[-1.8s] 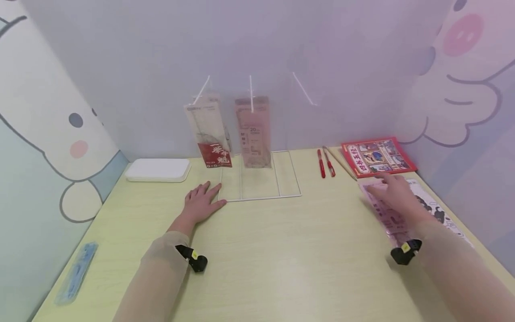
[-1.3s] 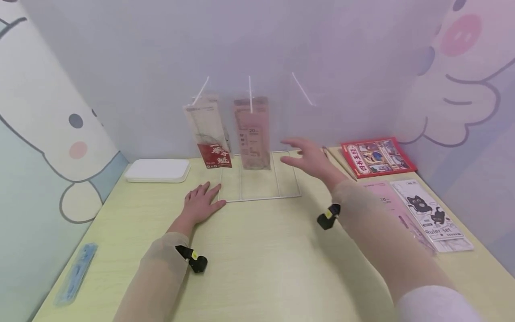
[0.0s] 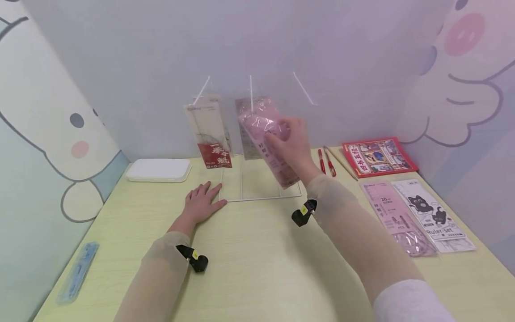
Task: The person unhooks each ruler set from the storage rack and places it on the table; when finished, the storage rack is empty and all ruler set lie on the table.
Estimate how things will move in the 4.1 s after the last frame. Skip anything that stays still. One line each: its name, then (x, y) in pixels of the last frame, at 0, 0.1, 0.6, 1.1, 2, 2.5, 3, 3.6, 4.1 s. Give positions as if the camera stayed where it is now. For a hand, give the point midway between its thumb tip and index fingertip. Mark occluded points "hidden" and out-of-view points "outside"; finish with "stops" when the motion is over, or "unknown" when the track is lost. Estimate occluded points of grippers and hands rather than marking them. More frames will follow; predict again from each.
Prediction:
pink ruler set: hidden (272, 145) (275, 149) (302, 163) (345, 213) (351, 221) (358, 222) stops
grey-purple ruler set: (249, 143) (249, 143) (249, 143) (249, 143) (249, 143) (249, 143) (249, 143) (249, 143) (256, 131)

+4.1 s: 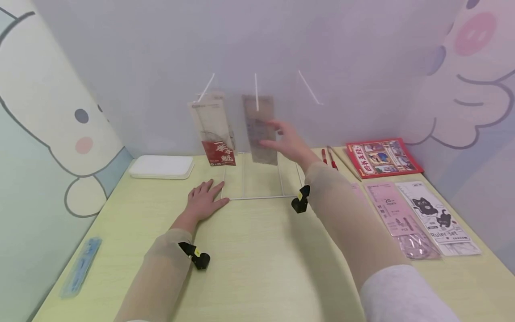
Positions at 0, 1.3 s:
grey-purple ruler set: (261, 130) (281, 138)
right hand: (263, 131) (279, 123)

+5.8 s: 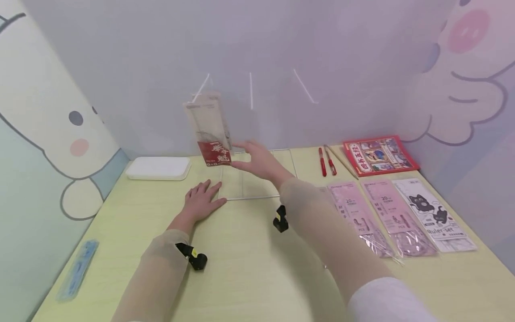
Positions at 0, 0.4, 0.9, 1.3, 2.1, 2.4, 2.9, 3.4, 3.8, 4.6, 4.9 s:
red and white ruler set: (209, 132) (209, 132) (214, 132) (226, 132) (220, 140) (223, 140) (263, 188) (283, 217) (290, 234) (294, 240) (294, 241)
right hand: (231, 154) (215, 145) (215, 139) (225, 127) (223, 132) (228, 133) (258, 171) (276, 198) (280, 214) (290, 219) (290, 218)

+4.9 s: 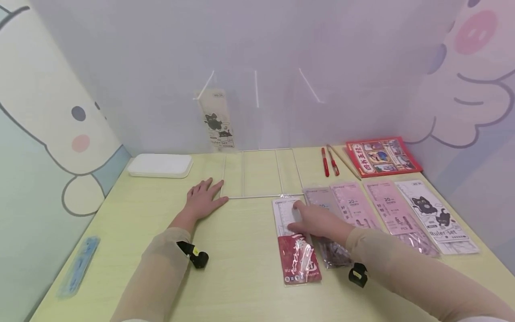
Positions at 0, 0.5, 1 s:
right hand: (291, 218) (262, 168) (223, 133)

